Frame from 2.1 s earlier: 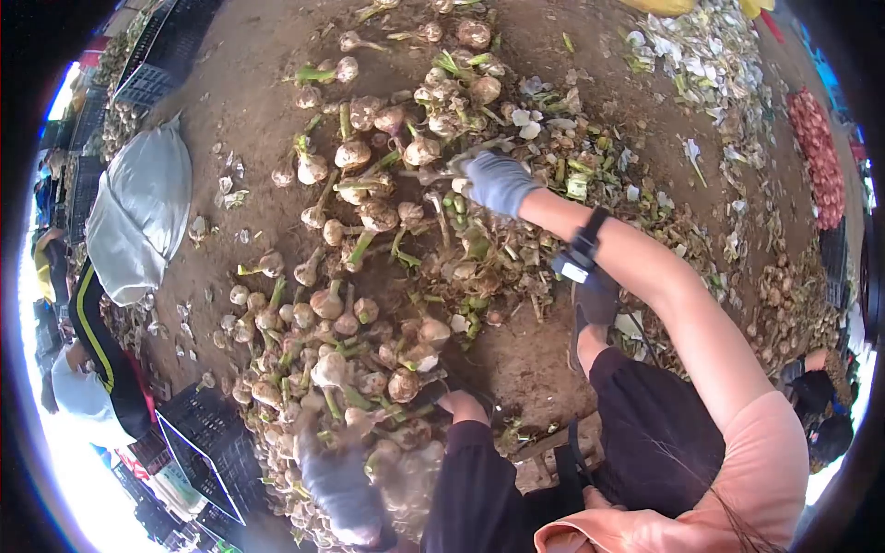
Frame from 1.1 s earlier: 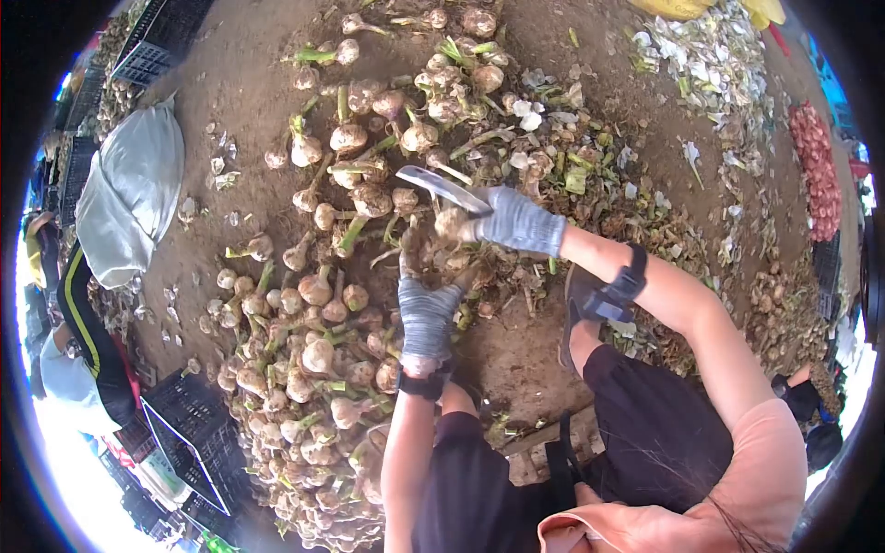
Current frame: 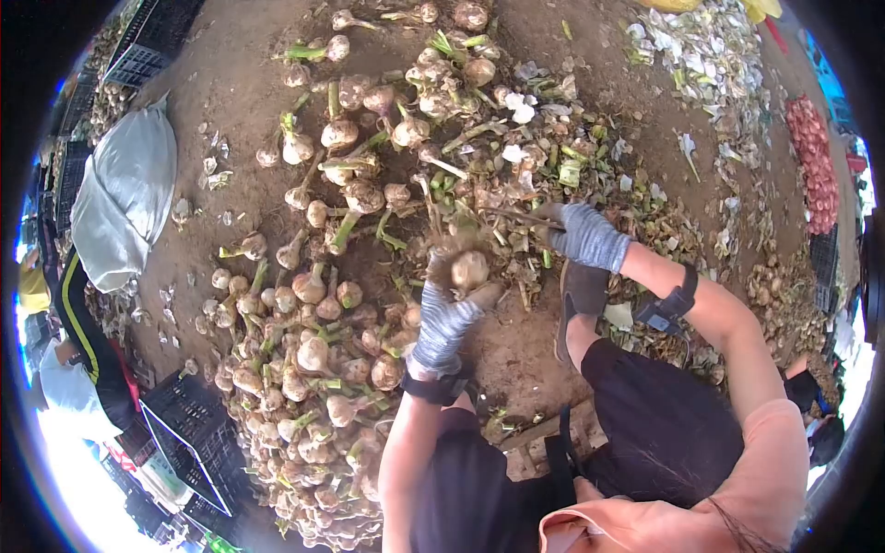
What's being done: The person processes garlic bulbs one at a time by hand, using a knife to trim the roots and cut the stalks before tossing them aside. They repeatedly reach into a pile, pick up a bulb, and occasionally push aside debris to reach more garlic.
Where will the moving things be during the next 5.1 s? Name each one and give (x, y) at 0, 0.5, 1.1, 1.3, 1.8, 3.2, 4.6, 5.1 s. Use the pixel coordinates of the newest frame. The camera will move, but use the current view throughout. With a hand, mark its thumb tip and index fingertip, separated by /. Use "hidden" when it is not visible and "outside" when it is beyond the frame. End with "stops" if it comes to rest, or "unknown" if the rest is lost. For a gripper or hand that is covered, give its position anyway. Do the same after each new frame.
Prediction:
steel knife: (514, 216) (514, 236) (379, 133) (403, 119) (477, 242) (537, 189) (480, 249) (475, 213)
garlic bulb with stalk: (469, 270) (435, 280) hidden hidden hidden hidden hidden hidden
garlic bulb with stalk: (411, 133) (411, 133) (411, 133) (409, 136) (445, 249) (408, 325) hidden hidden
garlic bulb with stalk: (434, 104) (434, 104) (434, 104) (434, 104) (434, 104) (434, 104) (453, 243) (481, 263)
left hand: (492, 287)/(471, 249) (393, 255)/(416, 267) (343, 394)/(304, 374) (416, 312)/(376, 266) (472, 270)/(432, 232) (435, 322)/(423, 310) (483, 248)/(474, 231) (517, 282)/(508, 265)
right hand: (539, 231)/(532, 215) (536, 247)/(540, 247) (413, 148)/(412, 121) (418, 136)/(412, 118) (487, 244)/(485, 223) (539, 187)/(538, 177) (511, 216)/(510, 204) (503, 223)/(504, 224)

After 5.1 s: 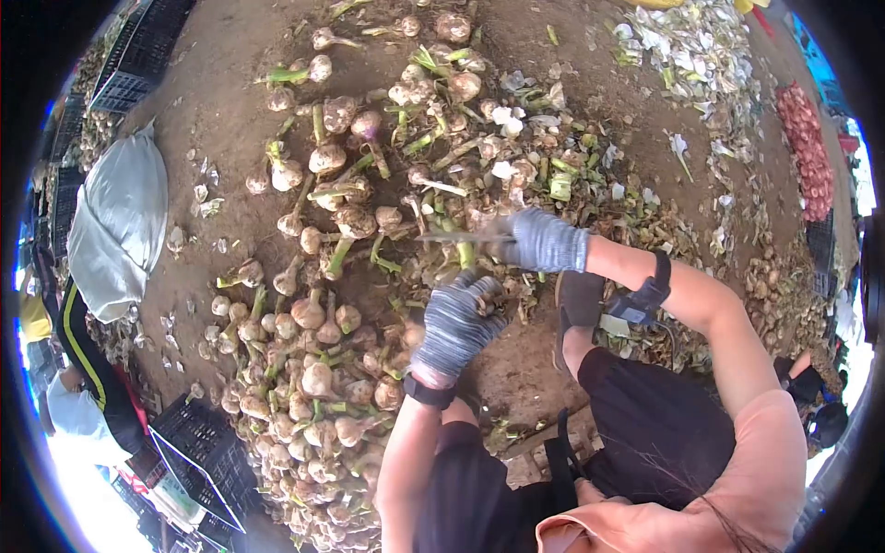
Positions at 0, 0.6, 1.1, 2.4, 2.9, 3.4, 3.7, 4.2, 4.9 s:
steel knife: (466, 238) (422, 99) (458, 225) (460, 236) (486, 181) (477, 183) (470, 185) (458, 188) (430, 275)
garlic bulb with stalk: (416, 90) (416, 90) (414, 241) (459, 291) (378, 344) hidden hidden hidden hidden
garlic bulb with stalk: hidden hidden (447, 117) (447, 117) (447, 117) (447, 117) (426, 156) (392, 225) (429, 259)
left hand: (510, 308)/(500, 291) (296, 449)/(265, 447) (407, 243)/(420, 221) (489, 297)/(472, 295) (358, 325)/(362, 309) (327, 375)/(303, 350) (448, 291)/(414, 245) (374, 220)/(406, 205) (445, 273)/(440, 266)
right hand: (494, 247)/(496, 247) (432, 123)/(452, 124) (465, 274)/(457, 242) (479, 256)/(478, 243) (497, 199)/(500, 197) (448, 119)/(465, 104) (441, 104)/(452, 82) (467, 227)/(460, 211) (473, 236)/(463, 218)

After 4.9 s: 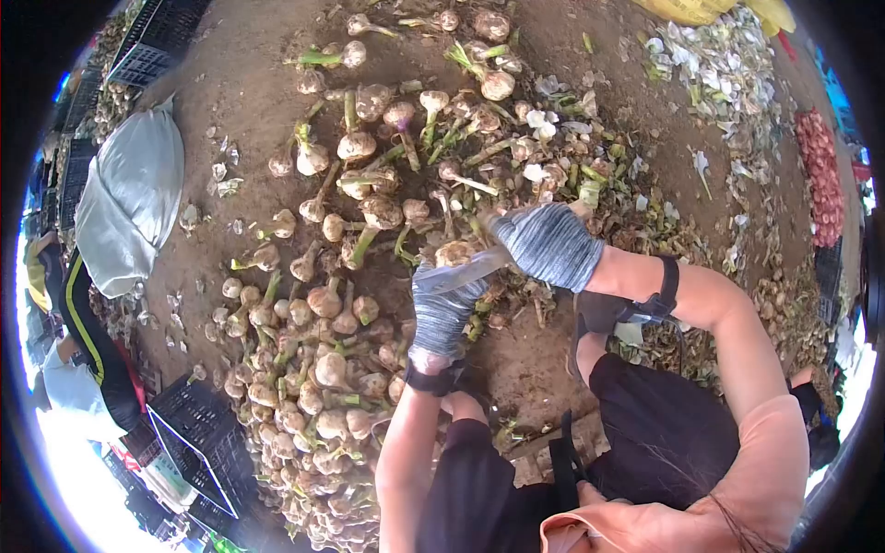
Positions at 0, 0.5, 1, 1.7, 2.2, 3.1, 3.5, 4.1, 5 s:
steel knife: (462, 272) (536, 211) (508, 208) (473, 142) (550, 124) (484, 243) (551, 195) (523, 211) (459, 180)
garlic bulb with stalk: (454, 256) (473, 267) (395, 333) hidden hidden hidden hidden hidden hidden
garlic bulb with stalk: (485, 120) (485, 120) (485, 120) (476, 128) (469, 133) (495, 215) (489, 243) (420, 282) hidden
large garlic bulb with stalk: (498, 86) (498, 86) (498, 86) (498, 86) (498, 86) (498, 86) (498, 86) (498, 86) (453, 237)
left hand: (474, 271)/(469, 264) (507, 285)/(472, 242) (360, 295)/(388, 279) (486, 236)/(436, 187) (490, 160)/(472, 145) (496, 221)/(509, 215) (520, 264)/(484, 220) (466, 291)/(452, 273) (446, 235)/(455, 209)
right hand: (508, 237)/(499, 217) (546, 224)/(538, 214) (529, 227)/(527, 224) (483, 167)/(496, 161) (553, 157)/(559, 142) (537, 216)/(520, 193) (578, 191)/(570, 183) (545, 219)/(549, 218) (485, 227)/(478, 196)

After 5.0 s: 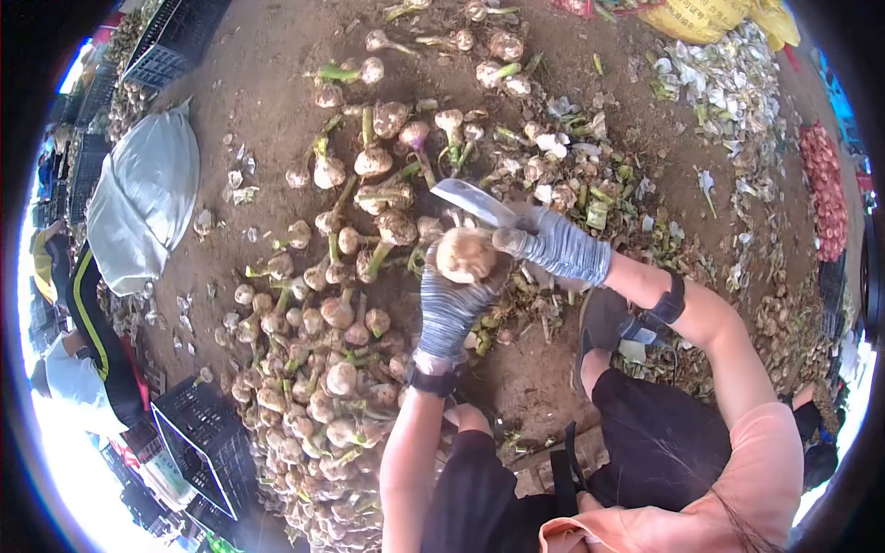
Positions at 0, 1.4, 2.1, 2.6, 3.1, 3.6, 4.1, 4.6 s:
steel knife: (474, 202) (526, 249) (508, 220) (490, 190) (475, 295) (522, 292) (539, 240) (537, 245)
large garlic bulb with stalk: (465, 254) (492, 290) hidden hidden hidden hidden hidden hidden
garlic bulb with stalk: (517, 86) (517, 86) (513, 82) (478, 241) (478, 272) (502, 283) (504, 302) (482, 305)
left hand: (462, 255)/(470, 229) (534, 318)/(520, 291) (345, 399)/(313, 376) (503, 256)/(469, 215) (497, 293)/(490, 262) (538, 298)/(530, 290) (524, 319)/(501, 281) (500, 310)/(488, 276)
right hand: (498, 248)/(492, 218) (552, 258)/(550, 251) (511, 95)/(523, 74) (500, 230)/(490, 212) (518, 267)/(507, 247) (548, 264)/(523, 234) (555, 252)/(550, 237) (556, 261)/(557, 260)

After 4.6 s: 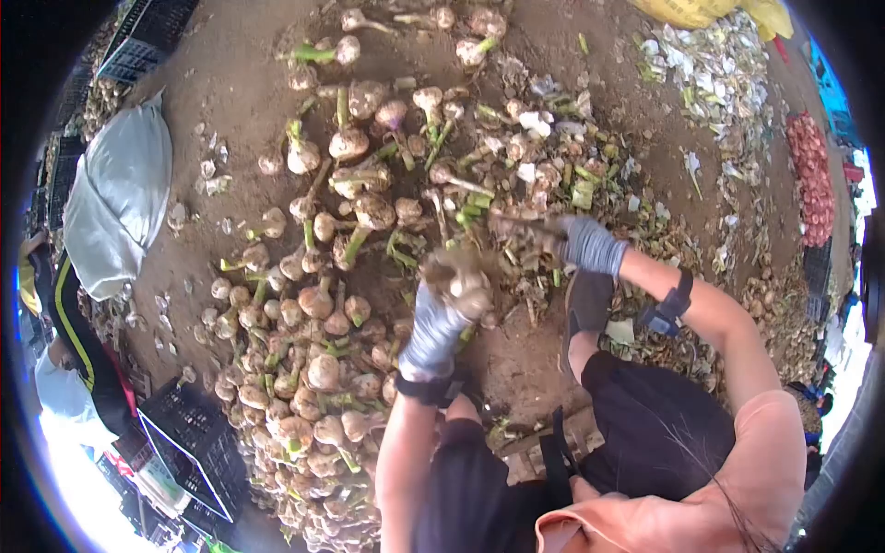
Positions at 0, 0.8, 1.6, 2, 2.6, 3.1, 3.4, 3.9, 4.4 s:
steel knife: (521, 225) (467, 303) (479, 305) (495, 265) (397, 192) (369, 186) (415, 185) (454, 308) (478, 280)
muddy garlic bulb with thick stalk: (373, 212) (373, 212) (373, 212) (373, 212) (373, 212) (358, 220) (388, 227) (448, 278) (467, 281)
left hand: (487, 295)/(473, 259) (493, 305)/(483, 284) (504, 301)/(489, 268) (506, 308)/(487, 276) (282, 466)/(252, 461) (396, 237)/(344, 207) (419, 233)/(386, 212) (477, 301)/(467, 285) (499, 301)/(476, 264)
right hand: (542, 242)/(542, 240) (510, 268)/(503, 253) (520, 275)/(507, 257) (527, 246)/(524, 233) (411, 224)/(413, 203) (376, 216)/(382, 194) (436, 207)/(440, 190) (503, 271)/(492, 252) (514, 249)/(503, 233)

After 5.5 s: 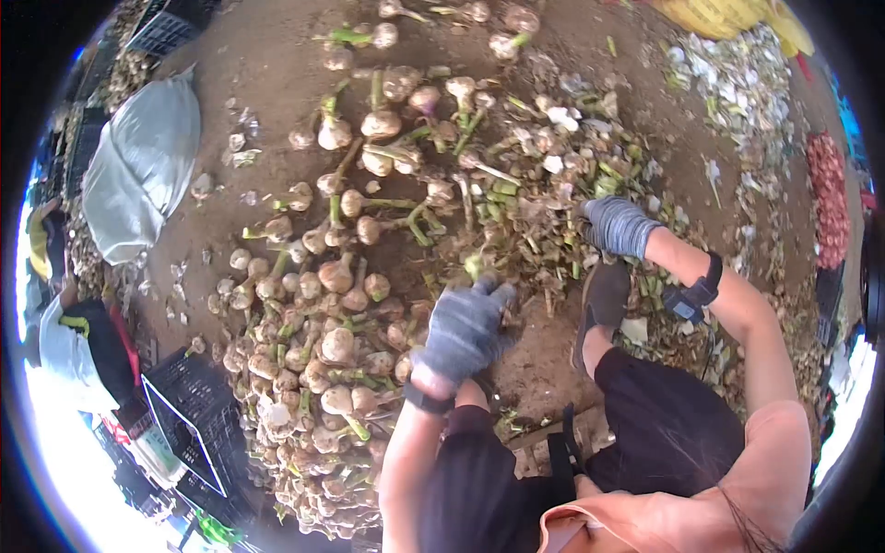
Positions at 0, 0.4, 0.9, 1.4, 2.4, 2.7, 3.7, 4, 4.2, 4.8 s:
steel knife: hidden hidden hidden (491, 205) (498, 223) (491, 217) (458, 194) (457, 271) (453, 283) (508, 220)
garlic bulb with stalk: (440, 192) (412, 203) (377, 217) (412, 239) (486, 276) (468, 291) hidden hidden hidden hidden
muddy garlic bulb with stalk: (408, 160) (408, 160) (408, 160) (408, 160) (408, 160) (408, 160) (446, 250) (453, 251) (458, 259) (475, 278)
left hand: (513, 327)/(508, 291) (291, 506)/(258, 501) (393, 296)/(377, 285) (443, 253)/(410, 229) (524, 292)/(510, 273) (506, 301)/(491, 296) (471, 261)/(437, 229) (475, 280)/(465, 256) (482, 285)/(472, 270) (512, 289)/(495, 271)
right hand: (576, 229)/(578, 222) (407, 229)/(405, 222) (415, 231)/(412, 205) (502, 223)/(498, 194) (530, 235)/(527, 232) (549, 234)/(550, 224) (473, 234)/(469, 237) (501, 247)/(483, 228) (499, 254)/(489, 238) (533, 232)/(525, 227)

